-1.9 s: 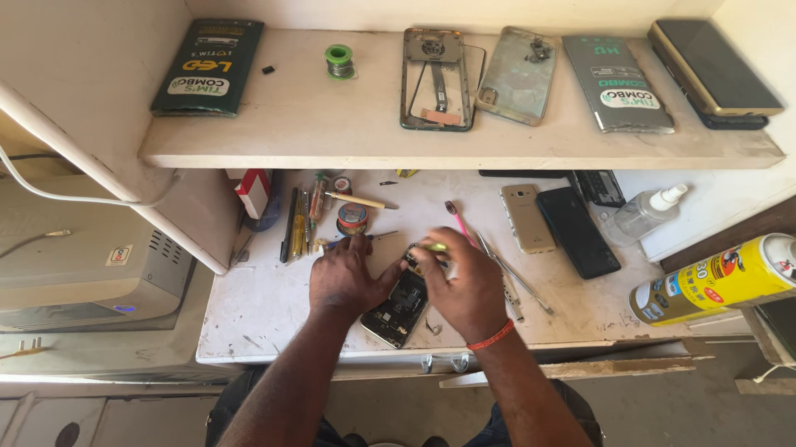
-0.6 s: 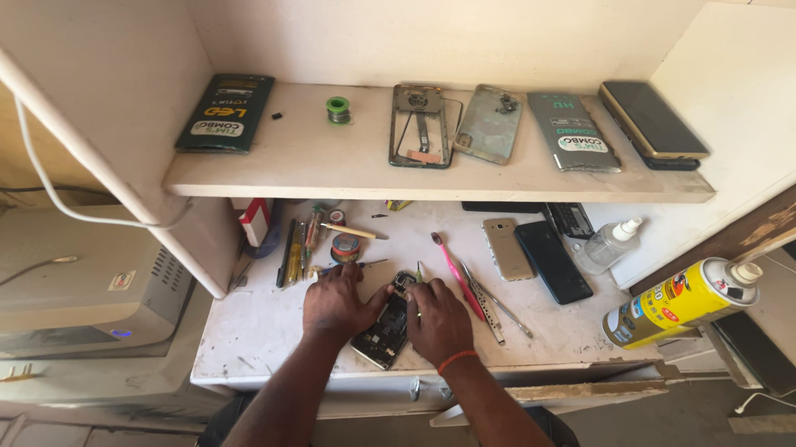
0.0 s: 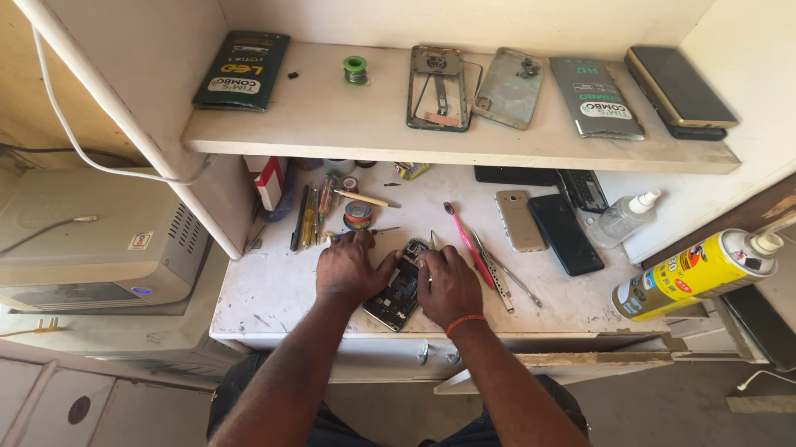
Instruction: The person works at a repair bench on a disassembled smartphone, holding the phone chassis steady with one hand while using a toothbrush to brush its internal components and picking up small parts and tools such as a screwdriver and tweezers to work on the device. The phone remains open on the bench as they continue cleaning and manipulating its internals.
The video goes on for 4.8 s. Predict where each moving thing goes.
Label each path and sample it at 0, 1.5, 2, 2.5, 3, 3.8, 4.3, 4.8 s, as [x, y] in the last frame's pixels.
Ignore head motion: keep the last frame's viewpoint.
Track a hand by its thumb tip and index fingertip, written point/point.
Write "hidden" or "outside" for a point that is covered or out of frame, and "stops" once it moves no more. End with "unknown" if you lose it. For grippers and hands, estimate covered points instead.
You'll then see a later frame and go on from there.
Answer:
small green precision screwdriver: [434, 242] [441, 258] [488, 241] [459, 238] [462, 253] [472, 240] [465, 239] [459, 236]
right hand: [422, 265]/[423, 260] [433, 263]/[434, 245] [471, 238]/[476, 228] [451, 245]/[465, 208] [458, 258]/[474, 223] [469, 243]/[486, 210] [465, 246]/[475, 211] [443, 238]/[450, 213]

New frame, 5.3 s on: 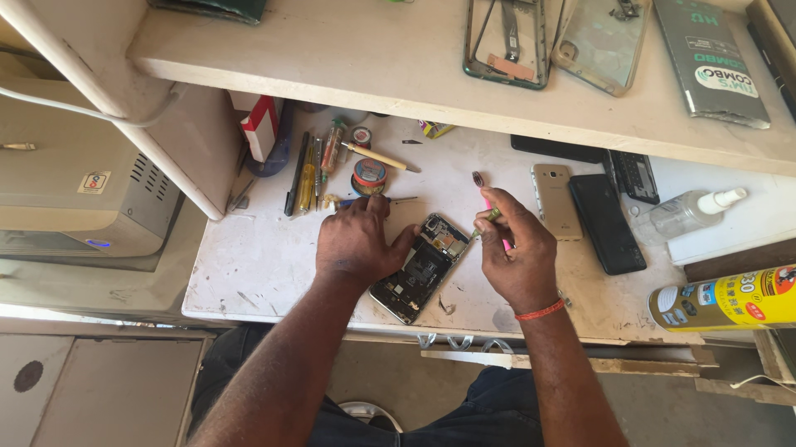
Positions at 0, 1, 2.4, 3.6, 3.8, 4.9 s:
right hand: [479, 220]/[486, 188] [482, 220]/[501, 181] [481, 219]/[491, 181] [482, 215]/[502, 183] [481, 215]/[501, 184] [496, 221]/[510, 179]

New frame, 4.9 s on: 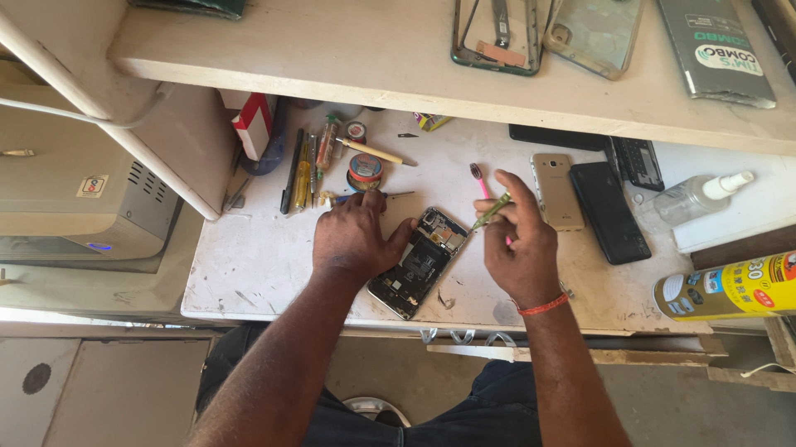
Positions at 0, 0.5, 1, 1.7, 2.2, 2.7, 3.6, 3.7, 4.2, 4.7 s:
small green precision screwdriver: [490, 212] [503, 212] [500, 221] [492, 210] [494, 206] [496, 206] [487, 206] [486, 206] [482, 207] [476, 203]
left hand: [412, 224]/[377, 211] [411, 222]/[378, 210] [408, 221]/[378, 210] [391, 215]/[377, 209] [389, 214]/[376, 210] [389, 213]/[376, 209] [413, 223]/[377, 210] stops
right hand: [489, 212]/[502, 170] [487, 216]/[520, 178] [482, 223]/[529, 194] [483, 218]/[501, 175] [489, 208]/[504, 167] [488, 211]/[508, 172] [484, 209]/[496, 170] [483, 211]/[493, 167] [469, 210]/[480, 176] [459, 209]/[469, 168]

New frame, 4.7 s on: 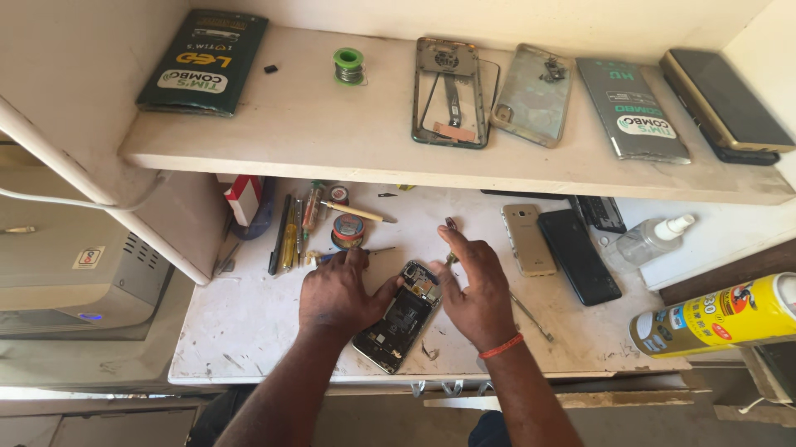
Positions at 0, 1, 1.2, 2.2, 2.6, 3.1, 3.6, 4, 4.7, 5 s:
right hand: [437, 263]/[443, 226] [453, 265]/[462, 226] [444, 264]/[458, 229] [441, 265]/[446, 227] [455, 261]/[455, 224] [441, 261]/[448, 224] [449, 265]/[448, 224] [437, 263]/[448, 224] [449, 264]/[451, 223] [452, 264]/[450, 223]

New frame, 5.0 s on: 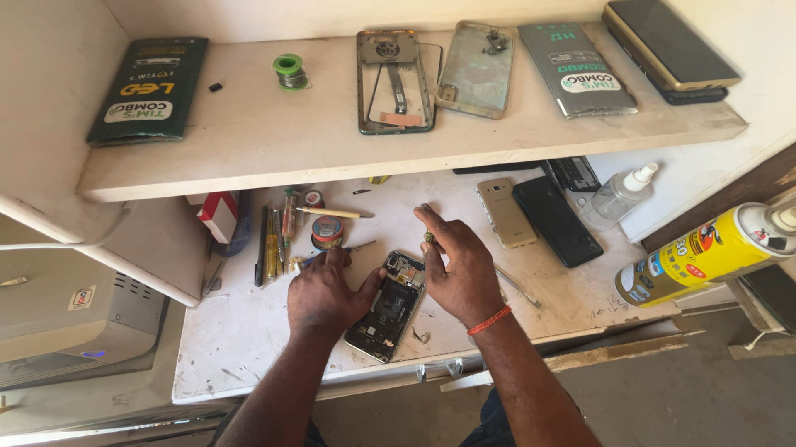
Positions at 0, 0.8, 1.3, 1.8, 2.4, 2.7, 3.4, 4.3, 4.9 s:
small green precision screwdriver: [429, 237] [426, 239] [425, 240] [424, 240] [426, 238] [424, 236] [424, 236] [421, 251] [421, 251]
right hand: [428, 247]/[419, 207] [418, 246]/[417, 210] [423, 246]/[413, 214] [427, 245]/[416, 210] [417, 245]/[411, 213] [424, 243]/[410, 208] [426, 247]/[412, 213] [415, 265]/[405, 222] [416, 266]/[407, 221]

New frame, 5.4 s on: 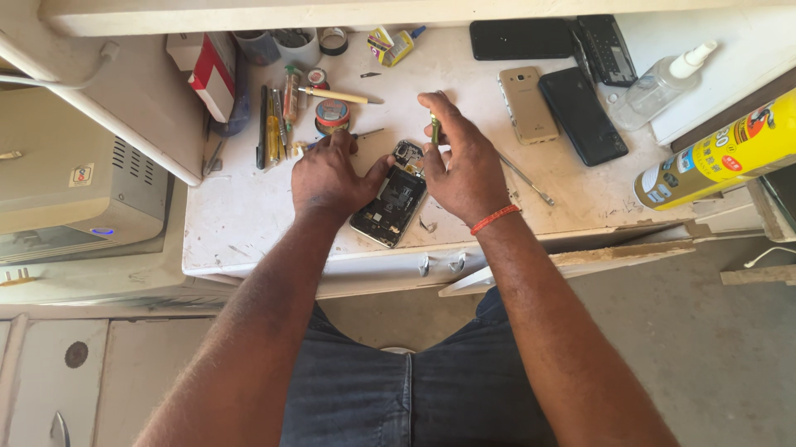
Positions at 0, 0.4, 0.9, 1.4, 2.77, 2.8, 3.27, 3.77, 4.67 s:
left hand: [391, 161]/[350, 149] [391, 162]/[352, 147] [390, 161]/[351, 146] [393, 160]/[353, 144] [373, 147]/[357, 125] [372, 148]/[357, 130] [374, 145]/[355, 123] [371, 149]/[357, 121] unknown
right hand: [428, 151]/[421, 96] [428, 151]/[424, 96] [430, 149]/[427, 96] [431, 152]/[431, 97] [434, 152]/[433, 96] [434, 152]/[433, 96] [433, 152]/[432, 96] [432, 153]/[432, 97] [423, 154]/[434, 113]

